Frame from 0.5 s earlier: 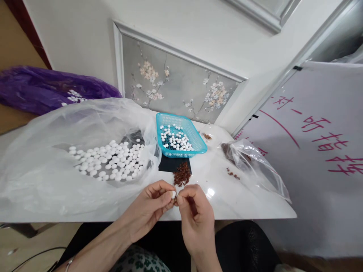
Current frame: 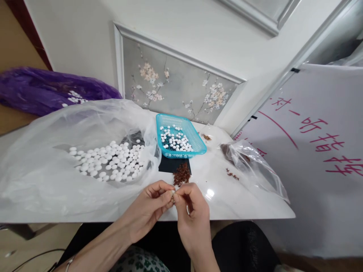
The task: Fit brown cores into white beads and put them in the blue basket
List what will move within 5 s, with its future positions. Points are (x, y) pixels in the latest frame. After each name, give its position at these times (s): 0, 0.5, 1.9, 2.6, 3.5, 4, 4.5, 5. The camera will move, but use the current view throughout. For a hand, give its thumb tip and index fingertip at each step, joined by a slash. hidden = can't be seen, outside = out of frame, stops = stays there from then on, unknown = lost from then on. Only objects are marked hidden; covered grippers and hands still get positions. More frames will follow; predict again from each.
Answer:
small brown core: hidden hidden hidden hidden (187, 193) (177, 196) (175, 195) hidden
left hand: (172, 193)/(171, 193) (175, 195)/(172, 185) (176, 197)/(180, 192) (127, 172)/(135, 174) (174, 191)/(176, 191) (172, 190)/(173, 193) (172, 192)/(172, 194) (172, 194)/(172, 194)
right hand: (178, 195)/(176, 202) (178, 200)/(166, 191) (181, 192)/(175, 188) (190, 180)/(185, 182) (190, 192)/(189, 197) (182, 192)/(180, 201) (180, 193)/(180, 202) (176, 193)/(177, 199)

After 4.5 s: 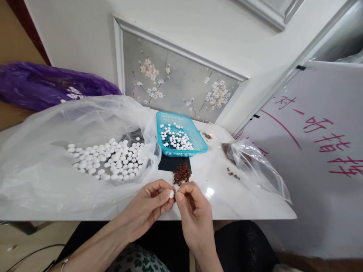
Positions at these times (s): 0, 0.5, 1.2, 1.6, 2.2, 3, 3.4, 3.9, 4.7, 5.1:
white bead: hidden hidden hidden hidden hidden hidden hidden (134, 173) (169, 192) (168, 191)
small brown core: hidden hidden hidden hidden hidden hidden hidden hidden (182, 196) (175, 192)
left hand: (172, 191)/(171, 193) (172, 193)/(171, 194) (175, 196)/(173, 189) (176, 197)/(172, 193) (172, 191)/(175, 196) (122, 174)/(129, 178) (123, 178)/(132, 180) (128, 173)/(138, 175) (168, 190)/(172, 184) (169, 186)/(170, 190)
right hand: (180, 192)/(179, 201) (175, 193)/(177, 199) (177, 202)/(167, 193) (176, 201)/(167, 196) (179, 191)/(173, 189) (187, 180)/(182, 182) (183, 185)/(178, 188) (181, 184)/(179, 188) (186, 195)/(184, 198) (181, 191)/(178, 199)

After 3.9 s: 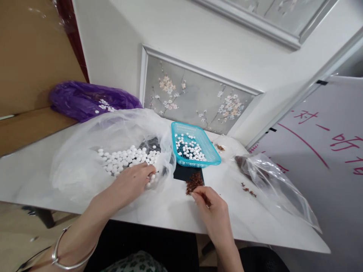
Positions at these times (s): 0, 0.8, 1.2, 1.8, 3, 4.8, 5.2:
white bead: (153, 177) (186, 199) (185, 197) (186, 198) (188, 204) hidden hidden
small brown core: hidden (199, 204) (192, 199) (189, 199) hidden hidden hidden
left hand: (148, 177)/(155, 179) (186, 196)/(189, 192) (186, 193)/(187, 196) (186, 196)/(186, 199) (190, 201)/(188, 195) unknown
right hand: (196, 193)/(194, 196) (203, 203)/(201, 207) (198, 199)/(195, 207) (197, 201)/(192, 207) (191, 208)/(180, 200) (211, 191)/(205, 192) (201, 192)/(195, 193)

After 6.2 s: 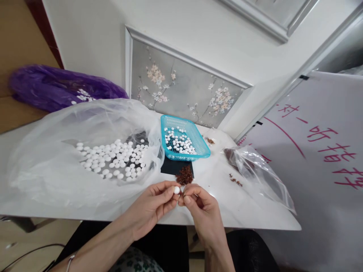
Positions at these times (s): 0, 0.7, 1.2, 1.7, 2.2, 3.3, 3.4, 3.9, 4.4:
white bead: (176, 190) (177, 194) (177, 196) (177, 196) (178, 200) (179, 196) (186, 185) hidden hidden
left hand: (177, 188)/(180, 188) (178, 193)/(177, 195) (178, 195)/(177, 197) (179, 195)/(177, 196) (180, 200)/(178, 192) (177, 193)/(177, 195) (176, 193)/(178, 196) (110, 154)/(121, 150) unknown
right hand: (185, 196)/(186, 200) (184, 196)/(184, 202) (184, 196)/(184, 204) (181, 196)/(182, 198) (181, 203)/(171, 193) (183, 197)/(178, 193) (186, 186)/(183, 182) (159, 185)/(148, 179) (154, 209)/(141, 204)

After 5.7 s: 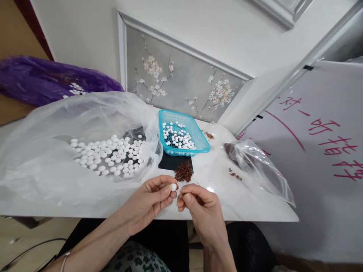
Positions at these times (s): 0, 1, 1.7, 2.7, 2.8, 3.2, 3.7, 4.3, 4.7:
white bead: (173, 187) (173, 191) (173, 190) (177, 196) (176, 199) (188, 159) hidden hidden hidden
left hand: (174, 188)/(174, 184) (173, 189)/(174, 189) (173, 190)/(172, 190) (177, 193)/(172, 187) (178, 193)/(172, 187) (171, 185)/(175, 185) (156, 199)/(164, 203) (99, 158)/(112, 159) (108, 157)/(112, 165)
right hand: (184, 193)/(180, 194) (182, 192)/(180, 200) (181, 192)/(178, 198) (180, 195)/(169, 188) (180, 195)/(168, 190) (188, 160)/(186, 159) (179, 171)/(177, 172) (177, 188)/(174, 187) (171, 185)/(168, 189)

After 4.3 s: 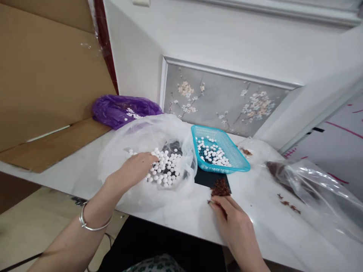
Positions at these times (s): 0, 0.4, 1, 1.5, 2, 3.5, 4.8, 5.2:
white bead: hidden hidden (185, 174) (207, 192) (215, 198) (216, 203) (220, 213) (220, 208)
small brown core: hidden hidden hidden (215, 194) (225, 203) (220, 204) hidden hidden
left hand: (151, 164)/(158, 166) (157, 164)/(158, 171) (186, 178)/(186, 171) (206, 189)/(210, 190) (214, 196)/(216, 197) (217, 203)/(216, 202) (222, 209)/(217, 196) (219, 201)/(218, 197)
right hand: (216, 202)/(212, 201) (210, 198)/(206, 202) (219, 200)/(214, 201) (221, 199)/(216, 197) (229, 208)/(227, 206) (225, 207)/(224, 215) (222, 215)/(212, 202) (224, 212)/(215, 205)

